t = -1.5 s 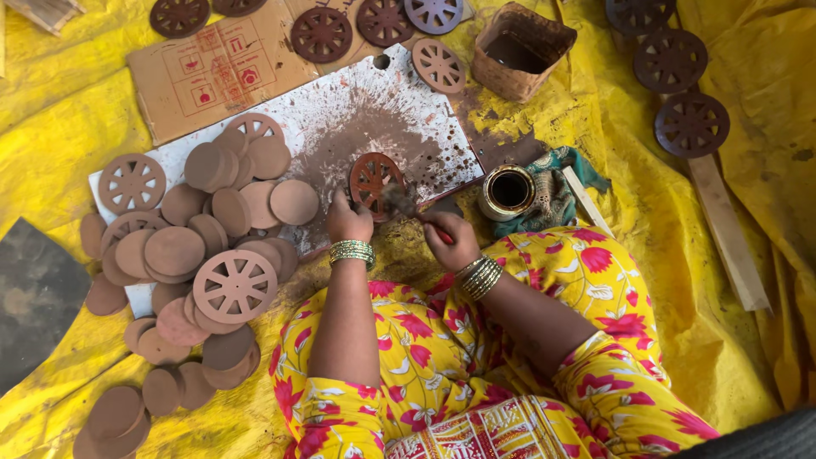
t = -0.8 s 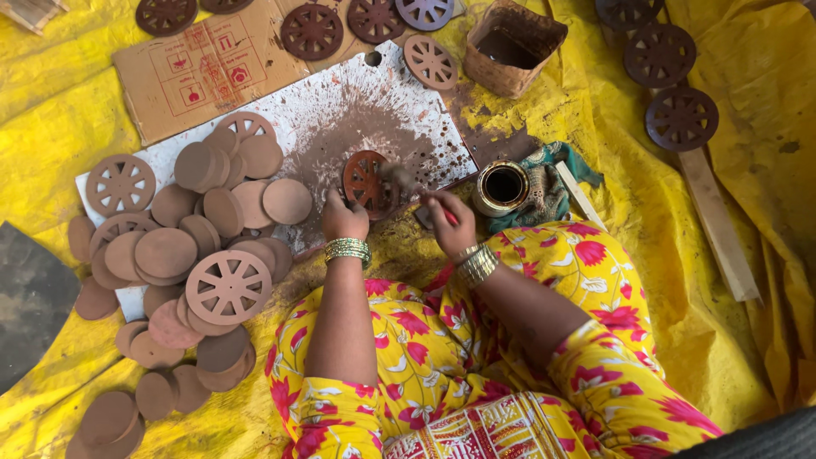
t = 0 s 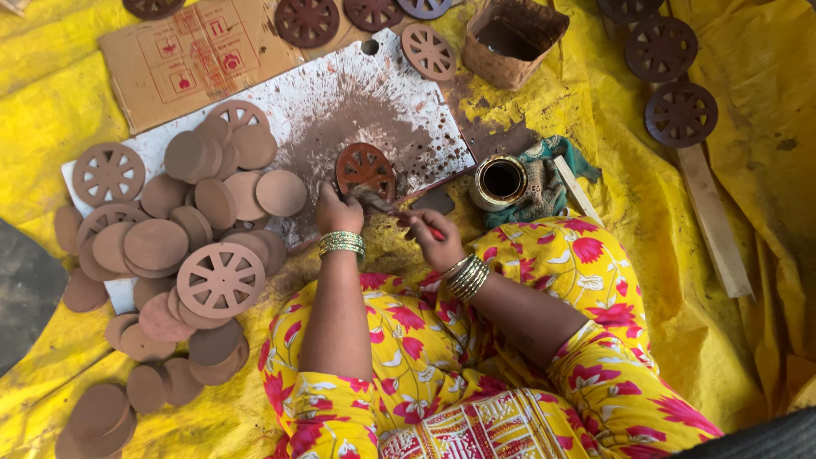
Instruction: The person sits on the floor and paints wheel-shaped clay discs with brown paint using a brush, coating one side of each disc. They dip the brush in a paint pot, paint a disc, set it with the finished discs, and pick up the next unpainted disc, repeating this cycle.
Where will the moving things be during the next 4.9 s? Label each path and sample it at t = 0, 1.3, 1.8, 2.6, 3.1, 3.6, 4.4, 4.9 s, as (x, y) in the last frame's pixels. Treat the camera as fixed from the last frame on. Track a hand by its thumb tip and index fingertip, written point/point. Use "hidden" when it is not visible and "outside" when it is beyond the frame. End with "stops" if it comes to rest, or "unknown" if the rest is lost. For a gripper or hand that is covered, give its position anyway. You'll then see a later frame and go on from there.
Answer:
wheel-shaped clay disc: (365, 173) (366, 181) (366, 181) (366, 183) (370, 179) (368, 181) (370, 184) (376, 213)
red-handled paintbrush: (399, 214) (412, 225) (409, 242) (411, 205) (411, 203) (404, 224) (403, 244) (440, 189)
right hand: (414, 220)/(407, 216) (419, 234)/(416, 232) (418, 249)/(412, 239) (421, 218)/(415, 210) (424, 216)/(417, 209) (422, 233)/(414, 225) (424, 250)/(415, 246) (465, 207)/(456, 195)

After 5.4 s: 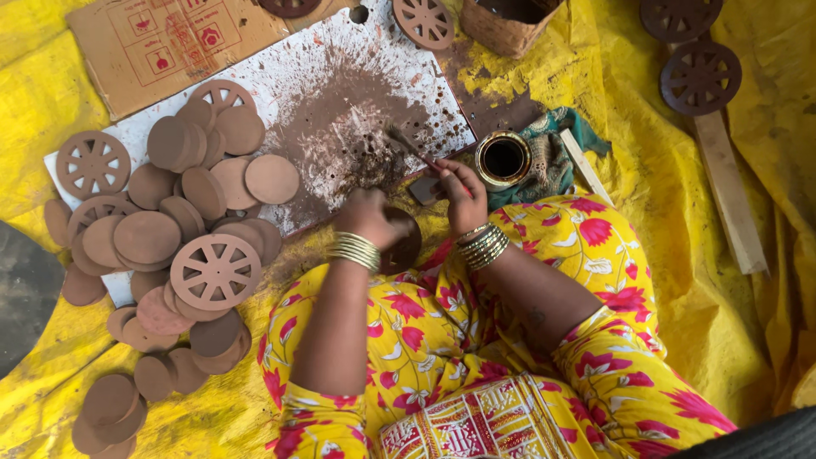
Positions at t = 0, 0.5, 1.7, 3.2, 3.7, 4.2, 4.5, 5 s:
wheel-shaped clay disc: (396, 242) (393, 240) (364, 157) (369, 160) (366, 164) (366, 166) (372, 162) (374, 163)
red-handled paintbrush: (425, 158) (430, 152) (405, 161) (410, 208) (409, 192) (415, 183) (412, 166) (418, 182)
left hand: (408, 227)/(379, 206) (386, 230)/(355, 214) (339, 162)/(334, 155) (342, 172)/(337, 161) (341, 175)/(336, 163) (345, 172)/(341, 170) (348, 170)/(344, 169) (359, 176)/(347, 159)
right hand: (446, 173)/(439, 163) (452, 165)/(442, 156) (420, 174)/(412, 165) (426, 213)/(417, 211) (420, 208)/(414, 198) (423, 195)/(417, 184) (425, 189)/(421, 172) (425, 194)/(419, 184)

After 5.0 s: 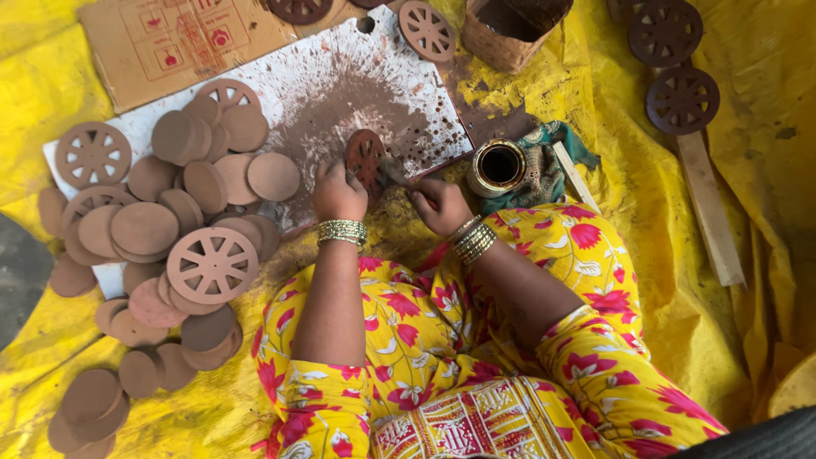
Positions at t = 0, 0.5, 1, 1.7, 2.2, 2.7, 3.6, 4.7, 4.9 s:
red-handled paintbrush: (408, 184) (404, 205) (431, 147) (396, 179) (422, 171) (402, 196) (422, 175) (410, 209) (411, 169)
left hand: (351, 177)/(340, 160) (348, 175)/(342, 165) (347, 180)/(353, 166) (352, 172)/(341, 170) (359, 175)/(349, 173) (354, 175)/(346, 178) (340, 173)/(335, 172) (337, 177)/(332, 167) (340, 176)/(335, 164)
right hand: (415, 195)/(409, 186) (432, 199)/(419, 200) (464, 164)/(451, 156) (415, 192)/(405, 179) (428, 182)/(419, 174) (423, 206)/(413, 199) (420, 188)/(422, 165) (420, 222)/(407, 209) (417, 185)/(414, 170)

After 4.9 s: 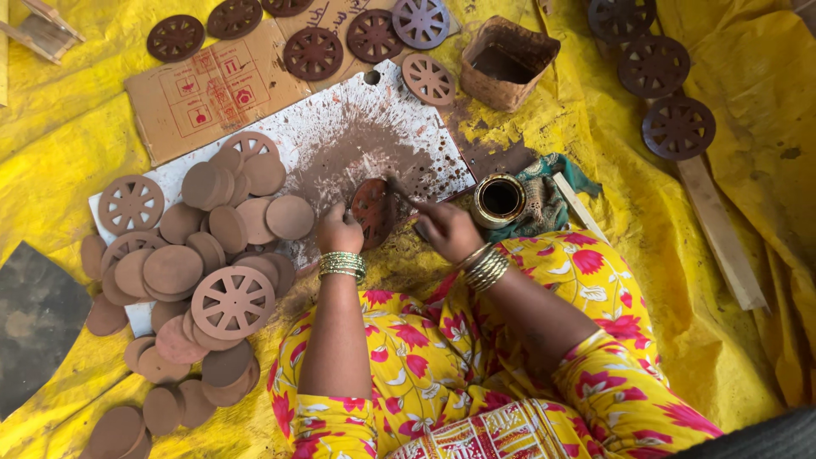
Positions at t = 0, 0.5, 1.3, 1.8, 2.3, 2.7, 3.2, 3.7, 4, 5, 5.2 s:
wheel-shaped clay disc: (372, 213) (376, 212) (377, 208) (377, 210) (376, 210) (376, 212) (374, 212) (383, 213) (379, 216) (371, 195) (370, 195)
red-handled paintbrush: (414, 204) (422, 205) (414, 237) (429, 215) (415, 233) (423, 240) (425, 236) (420, 246) (441, 220) (396, 210) (393, 215)
right hand: (421, 219)/(417, 205) (426, 220)/(422, 205) (434, 247)/(420, 235) (438, 226)/(430, 215) (429, 245)/(420, 236) (435, 258)/(422, 246) (437, 250)/(429, 240) (435, 250)/(424, 244) (456, 223)/(442, 218) (401, 235)/(397, 209) (398, 235)/(393, 213)

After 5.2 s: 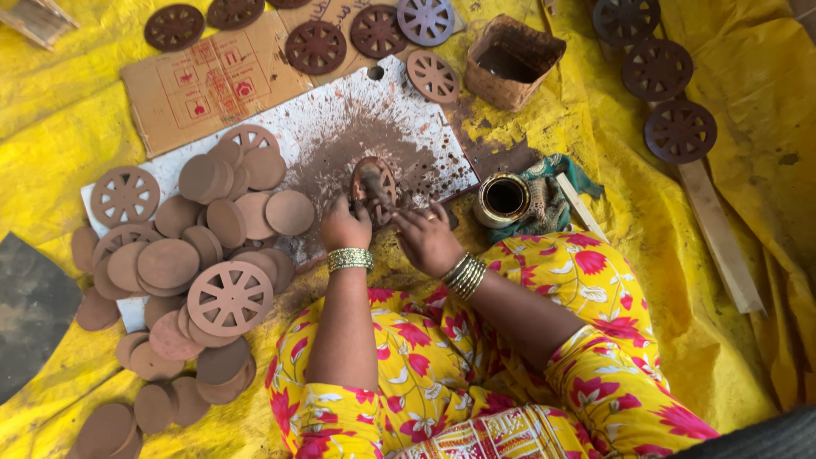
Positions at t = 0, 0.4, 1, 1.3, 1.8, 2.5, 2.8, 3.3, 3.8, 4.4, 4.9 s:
red-handled paintbrush: (398, 212) (399, 200) (415, 196) (400, 230) (516, 202) (538, 194) (545, 195) (540, 199) (539, 199) (563, 190) (565, 189)
right hand: (403, 233)/(398, 210) (412, 225)/(403, 205) (418, 220)/(413, 202) (406, 251)/(397, 232) (524, 213)/(526, 202) (551, 193)/(554, 186) (558, 195)/(559, 190) (550, 200)/(553, 191) (553, 198)/(555, 192) (586, 183)/(583, 182) (588, 187)/(587, 186)

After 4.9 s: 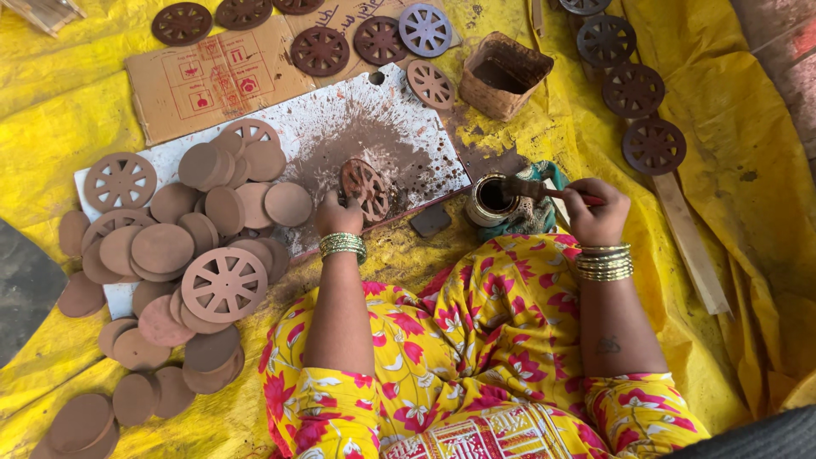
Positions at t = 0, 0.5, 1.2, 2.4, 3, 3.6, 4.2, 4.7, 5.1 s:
red-handled paintbrush: (551, 193) (441, 194) (417, 191) (399, 198) (403, 195) (408, 210) (409, 220) (415, 224) (407, 222)
right hand: (573, 191)/(572, 189) (486, 204)/(476, 207) (431, 200)/(426, 195) (411, 213)/(407, 204) (414, 211)/(410, 200) (419, 218)/(413, 213) (424, 227)/(421, 222) (422, 239)/(419, 227) (415, 245)/(412, 229)

